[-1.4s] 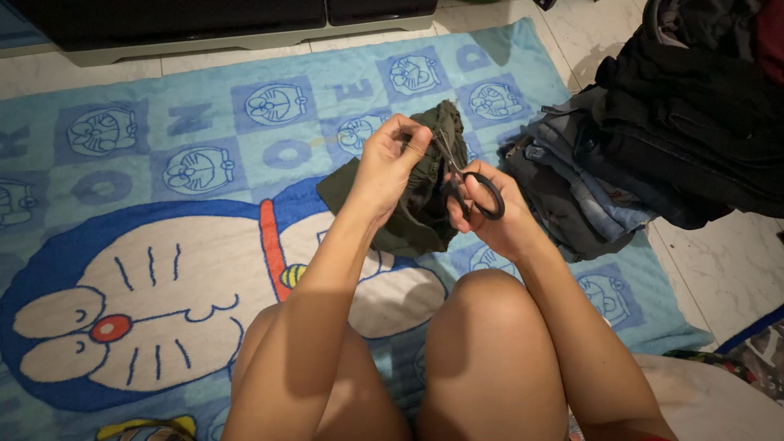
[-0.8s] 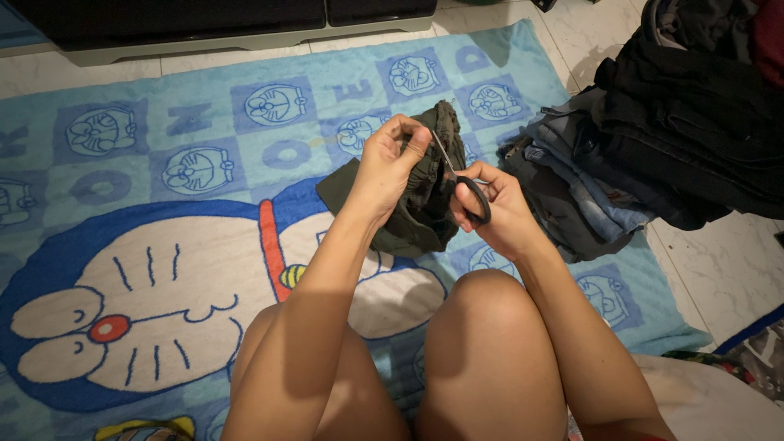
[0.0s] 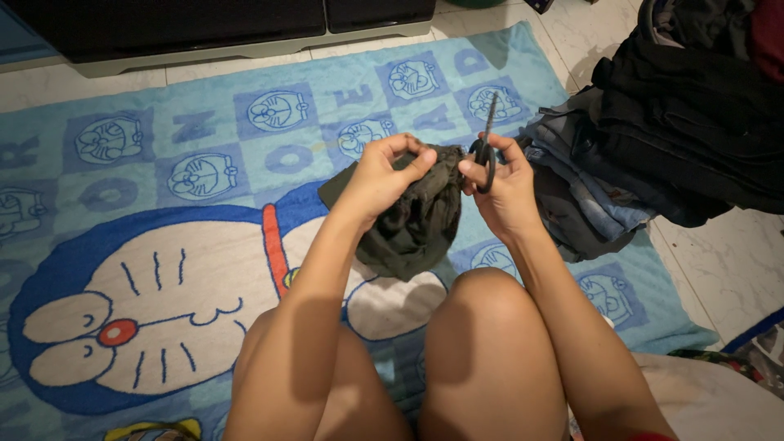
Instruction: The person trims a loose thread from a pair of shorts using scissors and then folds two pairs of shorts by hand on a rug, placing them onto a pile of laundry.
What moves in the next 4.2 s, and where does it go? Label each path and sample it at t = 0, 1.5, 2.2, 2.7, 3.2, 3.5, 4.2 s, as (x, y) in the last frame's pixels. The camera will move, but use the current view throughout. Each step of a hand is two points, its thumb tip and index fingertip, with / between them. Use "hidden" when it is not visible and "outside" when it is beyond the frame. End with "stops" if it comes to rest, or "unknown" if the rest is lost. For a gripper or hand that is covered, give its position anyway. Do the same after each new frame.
black-handled scissors: (485, 147) (467, 191) (469, 205) (481, 185) (480, 152) (518, 164) (567, 303)
dark olive green pants: (410, 214) (406, 229) (406, 234) (404, 232) (402, 229) (411, 225) (411, 225)
left hand: (433, 157)/(429, 161) (423, 152)/(429, 159) (431, 163)/(431, 169) (427, 153)/(428, 158) (457, 165)/(459, 156) (468, 177)/(470, 157) (466, 190)/(473, 169)
right hand: (466, 168)/(483, 138) (460, 206)/(463, 180) (465, 218)/(459, 192) (474, 192)/(475, 175) (465, 167)/(474, 146) (499, 178)/(513, 158) (567, 315)/(573, 301)

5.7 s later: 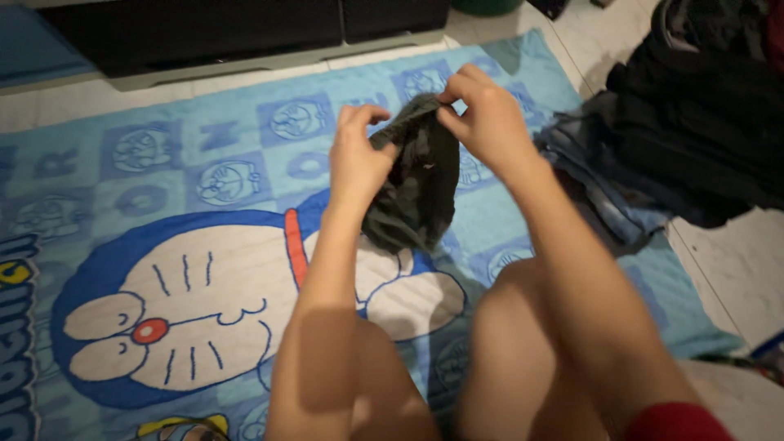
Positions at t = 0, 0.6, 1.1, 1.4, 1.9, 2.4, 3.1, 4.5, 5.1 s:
dark olive green pants: (416, 178) (394, 160) (403, 161) (398, 200) (380, 165) (395, 154) (392, 152) (388, 167) (401, 164)
left hand: (399, 147)/(396, 109) (287, 139)/(289, 113) (344, 155)/(318, 119) (393, 150)/(403, 107) (249, 123)/(256, 100) (276, 112)/(272, 97) (279, 127)/(298, 111) (307, 138)/(278, 147) (279, 105)/(262, 119)
right hand: (440, 118)/(446, 105) (542, 79)/(551, 79) (485, 80)/(496, 80) (408, 141)/(410, 122) (489, 140)/(492, 127) (516, 90)/(536, 81) (515, 99)/(493, 83) (493, 133)/(503, 131) (520, 79)/(535, 79)

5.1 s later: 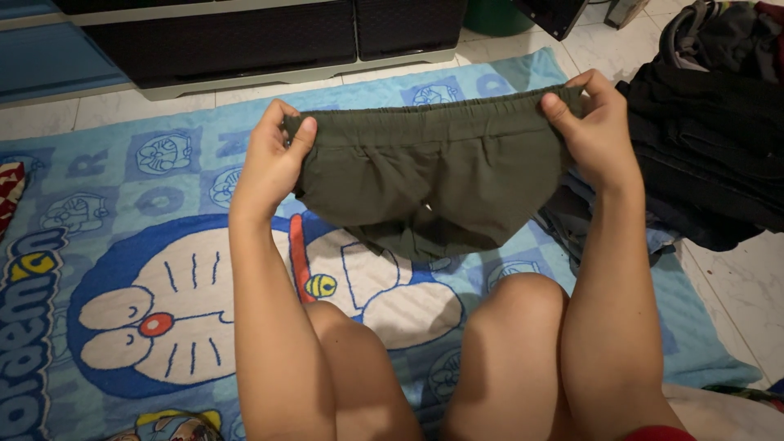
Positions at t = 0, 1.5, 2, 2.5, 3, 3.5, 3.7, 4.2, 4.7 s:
dark olive green pants: (426, 178) (428, 198) (419, 192) (426, 211) (397, 188) (379, 191) (376, 188) (408, 134) (406, 112)
left hand: (315, 118)/(300, 131) (422, 127)/(411, 132) (425, 159)/(400, 136) (424, 190)/(401, 98) (394, 158)/(369, 139) (374, 160)/(355, 138) (366, 156)/(352, 133) (326, 131)/(308, 113) (283, 65)/(261, 42)
right hand: (544, 97)/(562, 98) (435, 139)/(452, 136) (460, 139)/(498, 71) (427, 178)/(435, 155) (453, 149)/(442, 169) (420, 152)/(401, 164) (415, 149)/(392, 162) (537, 95)/(535, 51) (507, 65)/(510, 45)

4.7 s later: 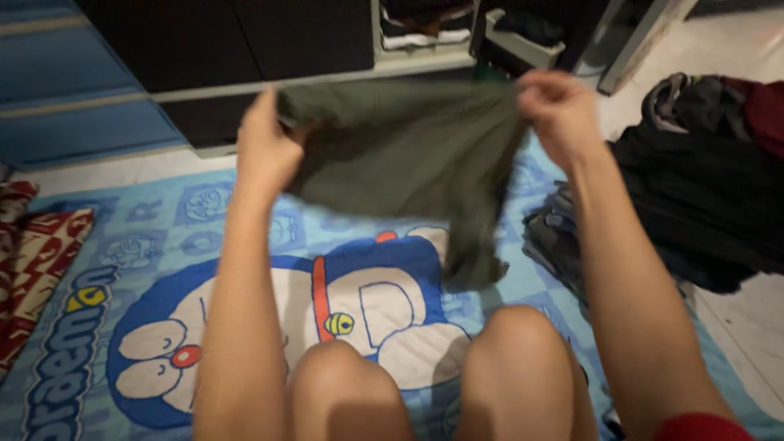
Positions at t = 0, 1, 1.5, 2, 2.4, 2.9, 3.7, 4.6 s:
dark olive green pants: (416, 153) (377, 91) (333, 130) (347, 109) (400, 254) (405, 250) (372, 268) (382, 258)
left hand: (315, 116)/(300, 99) outside (246, 19)/outside (200, 120)/(215, 95) (288, 358)/(296, 346) (303, 296)/(294, 313) (380, 297)/(383, 284) (384, 275)/(381, 269)
right hand: (504, 115)/(506, 98) (513, 74)/(521, 57) (468, 200)/(456, 180) (553, 103)/(546, 88) (492, 319)/(478, 303) (463, 307)/(458, 302) (509, 225)/(508, 222) (513, 188)/(520, 192)

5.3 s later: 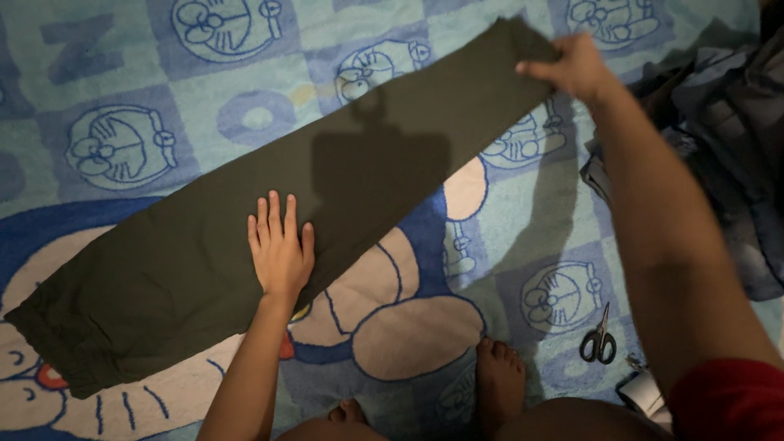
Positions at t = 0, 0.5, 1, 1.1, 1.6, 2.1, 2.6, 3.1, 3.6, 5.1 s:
dark olive green pants: (294, 214) (296, 213) (298, 211) (301, 209) (305, 204) (300, 204) (304, 200) (305, 201) (288, 215) (288, 215)
left hand: (306, 224)/(289, 196) (305, 225)/(287, 197) (307, 226)/(290, 198) (313, 225)/(295, 195) (379, 234)/(384, 218) (375, 235)/(377, 212) (367, 243)/(371, 210) (366, 247)/(367, 228) (360, 177)/(331, 142) (30, 283)/(23, 301)
right hand: (522, 66)/(538, 55) (527, 12)/(539, 33) (523, 32)/(526, 44) (526, 32)/(524, 39) (558, 14)/(544, 25) (530, 52)/(550, 43) (548, 50)/(564, 46) (542, 78)/(554, 64) (369, 158)/(355, 125) (325, 222)/(308, 195)

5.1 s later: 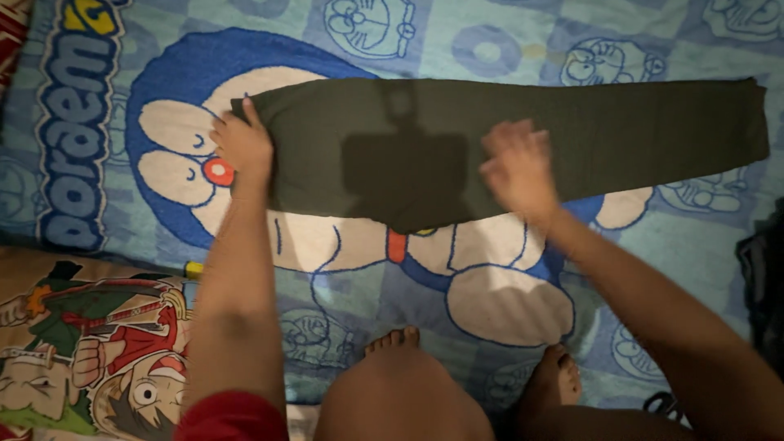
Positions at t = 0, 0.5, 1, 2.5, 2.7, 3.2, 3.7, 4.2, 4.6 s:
dark olive green pants: (472, 149) (472, 149) (472, 149) (405, 139) (395, 136) (401, 135) (395, 135) stops
left hand: (249, 104)/(232, 116) (384, 106)/(369, 79) (482, 140)/(475, 104) (397, 94)/(431, 110) (444, 127)/(410, 120) (413, 126)/(399, 114) (428, 124)/(420, 92) (462, 132)/(457, 94) (462, 134)/(452, 94)
right hand: (489, 170)/(489, 138) (445, 190)/(438, 166) (607, 114)/(621, 79) (490, 182)/(491, 161) (521, 184)/(514, 152) (563, 183)/(556, 152) (547, 162)/(547, 131) (510, 106)/(515, 73) (531, 96)/(549, 62)

